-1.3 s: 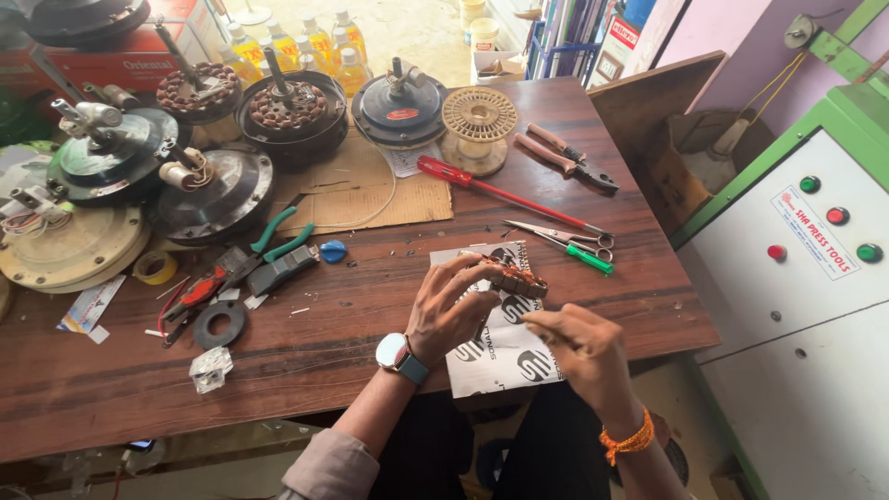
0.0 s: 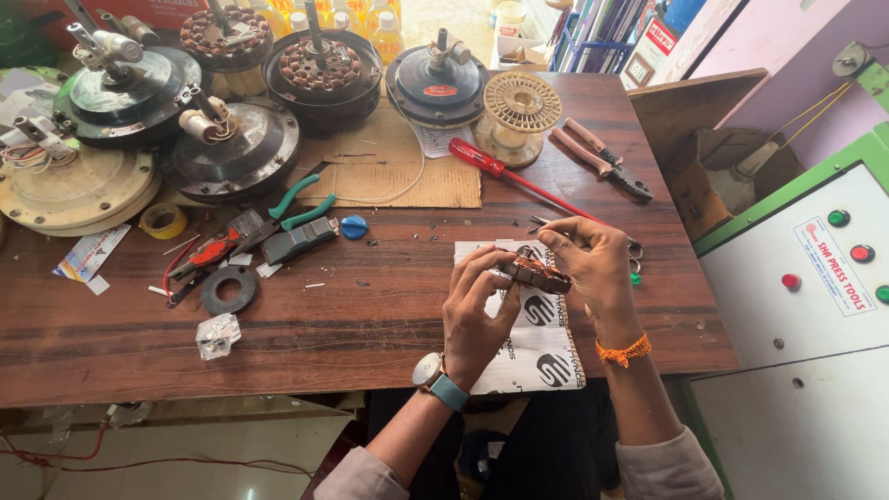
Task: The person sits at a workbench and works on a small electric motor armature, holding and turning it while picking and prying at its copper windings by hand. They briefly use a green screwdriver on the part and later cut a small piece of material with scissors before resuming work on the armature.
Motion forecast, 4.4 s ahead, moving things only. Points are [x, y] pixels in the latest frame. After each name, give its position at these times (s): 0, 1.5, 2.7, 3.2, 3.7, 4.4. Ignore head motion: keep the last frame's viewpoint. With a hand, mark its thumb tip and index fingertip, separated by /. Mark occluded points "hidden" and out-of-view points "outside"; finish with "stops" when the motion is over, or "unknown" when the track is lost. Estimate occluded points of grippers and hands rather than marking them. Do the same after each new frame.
copper-wound motor armature: [532, 274] [562, 301] [541, 283] [523, 282] [521, 272] [531, 278]
left hand: [517, 287]/[511, 289] [570, 329]/[564, 285] [520, 296]/[516, 299] [513, 297]/[500, 294] [509, 284]/[502, 277] [527, 303]/[536, 250]
right hand: [542, 234]/[543, 230] [565, 365]/[555, 353] [552, 342]/[545, 329] [535, 263]/[534, 259] [557, 248]/[556, 250] [581, 245]/[581, 252]

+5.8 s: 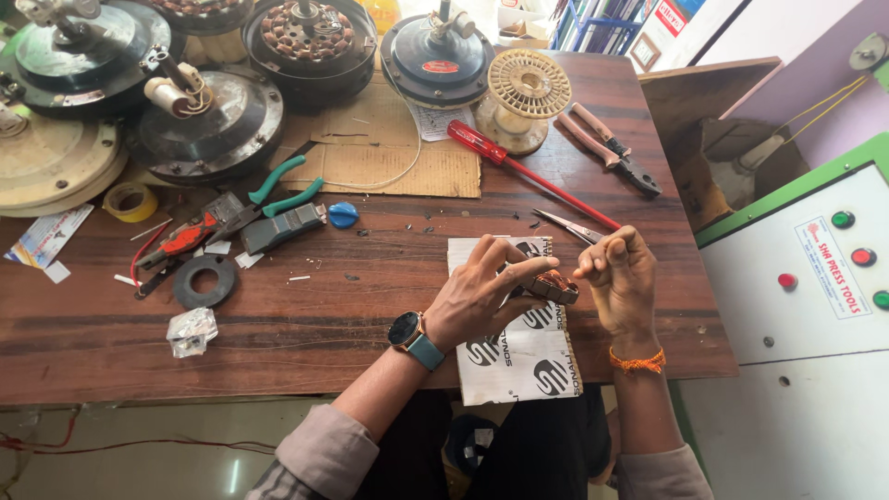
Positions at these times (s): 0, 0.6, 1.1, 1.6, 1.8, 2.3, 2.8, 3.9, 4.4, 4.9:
copper-wound motor armature: [543, 285] [546, 301] [543, 298] [536, 311] [539, 313] [536, 319] [534, 325] [540, 355] [550, 366] [572, 381]
left hand: [539, 308]/[555, 256] [546, 319]/[560, 274] [539, 315]/[555, 284] [535, 327]/[545, 294] [536, 330]/[549, 297] [532, 334]/[549, 305] [504, 338]/[558, 354] [553, 396]/[538, 393] [540, 388]/[526, 397] [574, 402]/[593, 365]
right hand: [620, 245]/[608, 251] [595, 253]/[590, 260] [647, 326]/[637, 328] [615, 352]/[594, 345] [575, 347]/[580, 328] [576, 362]/[575, 345] [530, 353]/[533, 351] [578, 381]/[577, 371] [575, 324]/[575, 317] [601, 335]/[603, 328]

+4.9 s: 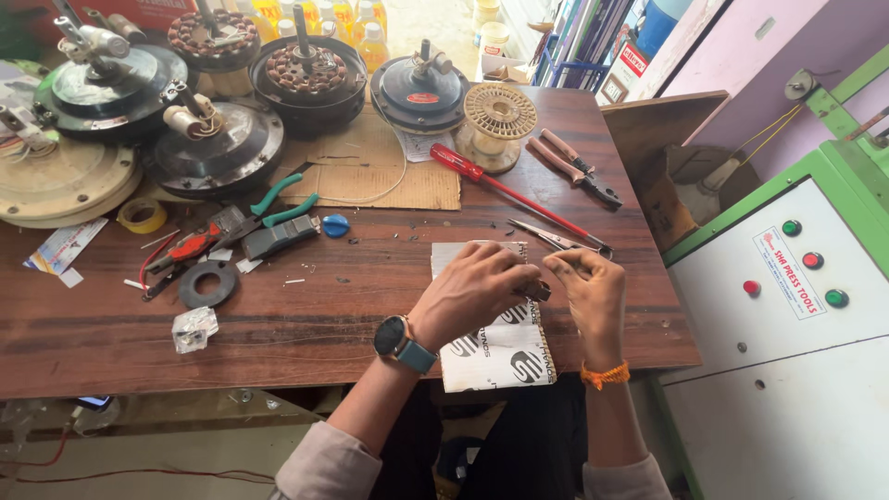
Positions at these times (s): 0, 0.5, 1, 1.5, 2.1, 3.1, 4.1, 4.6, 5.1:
copper-wound motor armature: [525, 285] [509, 274] [499, 272] [503, 268] [497, 268] [509, 259] [497, 248] [480, 247] [475, 241]
left hand: [527, 301]/[539, 270] [515, 295]/[520, 259] [486, 290]/[490, 255] [484, 305]/[521, 302] [493, 292]/[477, 290] [512, 278]/[517, 246] [486, 277]/[493, 273] [476, 268]/[468, 258] [482, 271]/[477, 265]
right hand: [549, 260]/[552, 257] [524, 298]/[528, 292] [489, 305]/[491, 304] [500, 319]/[501, 309] [519, 280]/[518, 281] [542, 279]/[543, 275] [491, 308]/[490, 300] [485, 239]/[492, 237] [500, 242]/[506, 244]

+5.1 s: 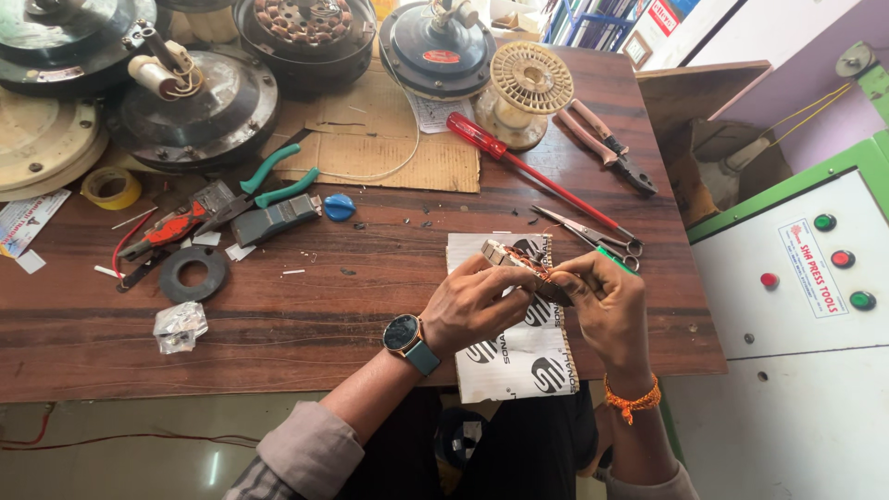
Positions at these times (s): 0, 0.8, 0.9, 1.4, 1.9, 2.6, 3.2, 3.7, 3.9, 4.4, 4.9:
copper-wound motor armature: [524, 271] [552, 288] [549, 283] [523, 278] [505, 277] [498, 291] [474, 315] [470, 317] [484, 314] [484, 293] [435, 279]
green-handled screwdriver: [611, 258] [611, 258] [611, 258] [611, 258] [611, 258] [611, 258] [620, 337] [543, 355] [564, 357] [562, 343] [512, 321]
white printed cardboard piece: [511, 319] [511, 319] [511, 319] [511, 319] [511, 319] [511, 319] [458, 359] stops
left hand: [529, 306]/[525, 301] [544, 310]/[563, 270] [543, 309]/[564, 266] [510, 299]/[529, 257] [494, 302]/[511, 254] [487, 313]/[503, 266] [461, 344]/[479, 298] [463, 343]/[472, 298] [474, 346]/[484, 301] [464, 319]/[483, 281] [416, 298]/[419, 275]
right hand: [553, 275]/[557, 273] [582, 255]/[583, 253] [602, 260]/[601, 259] [527, 332]/[524, 323] [498, 324]/[503, 318] [522, 368]/[518, 373] [664, 358]/[658, 341] [519, 367]/[538, 350] [538, 371]/[552, 357] [562, 358]/[559, 335] [511, 346]/[523, 320]

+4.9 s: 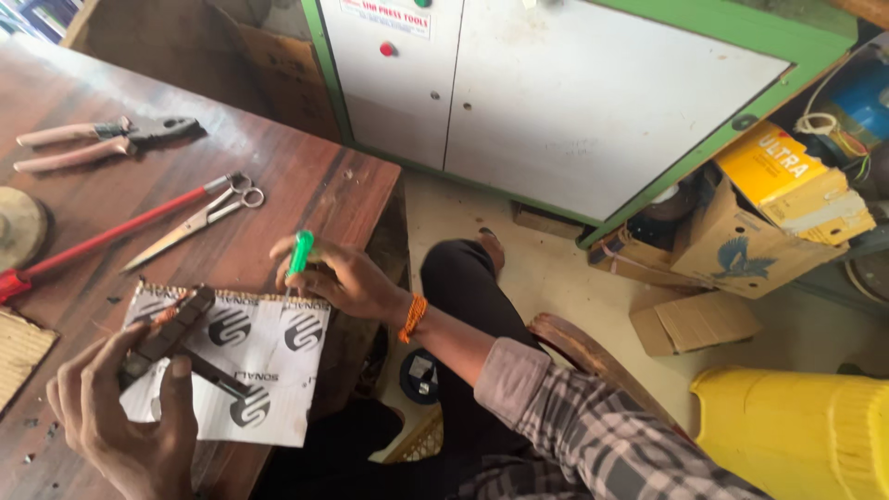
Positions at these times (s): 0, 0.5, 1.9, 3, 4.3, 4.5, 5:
copper-wound motor armature: [169, 337] [14, 392] outside outside outside outside outside
green-handled screwdriver: [299, 260] [221, 289] [174, 292] [151, 292] [266, 251] [253, 256] [262, 263]
left hand: [183, 368]/[147, 357] [34, 434]/outside outside outside outside outside [50, 412]/outside
right hand: [292, 282]/[276, 255] [198, 312]/[185, 288] [133, 307]/[141, 294] [97, 311]/[105, 300] [218, 274]/[216, 259] [208, 287]/[208, 270] [214, 300]/[207, 273]

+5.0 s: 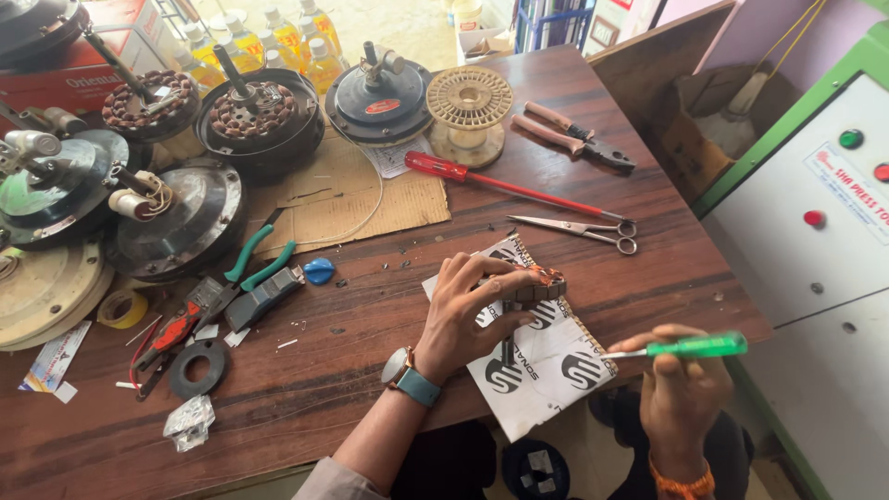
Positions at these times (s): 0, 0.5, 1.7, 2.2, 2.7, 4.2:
copper-wound motor armature: [528, 289] [506, 282] [506, 283] [501, 284] [487, 284] [487, 276]
green-handled screwdriver: [681, 349] [586, 318] [572, 336] [572, 328] [611, 272] [539, 292]
left hand: [535, 322]/[536, 276] [506, 306]/[501, 263] [500, 305]/[500, 267] [493, 306]/[493, 268] [480, 307]/[479, 269] [473, 301]/[473, 266]
right hand: [665, 356]/[657, 327] [557, 312]/[571, 292] [547, 321]/[545, 305] [547, 318]/[544, 306] [586, 290]/[586, 280] [547, 305]/[547, 301]

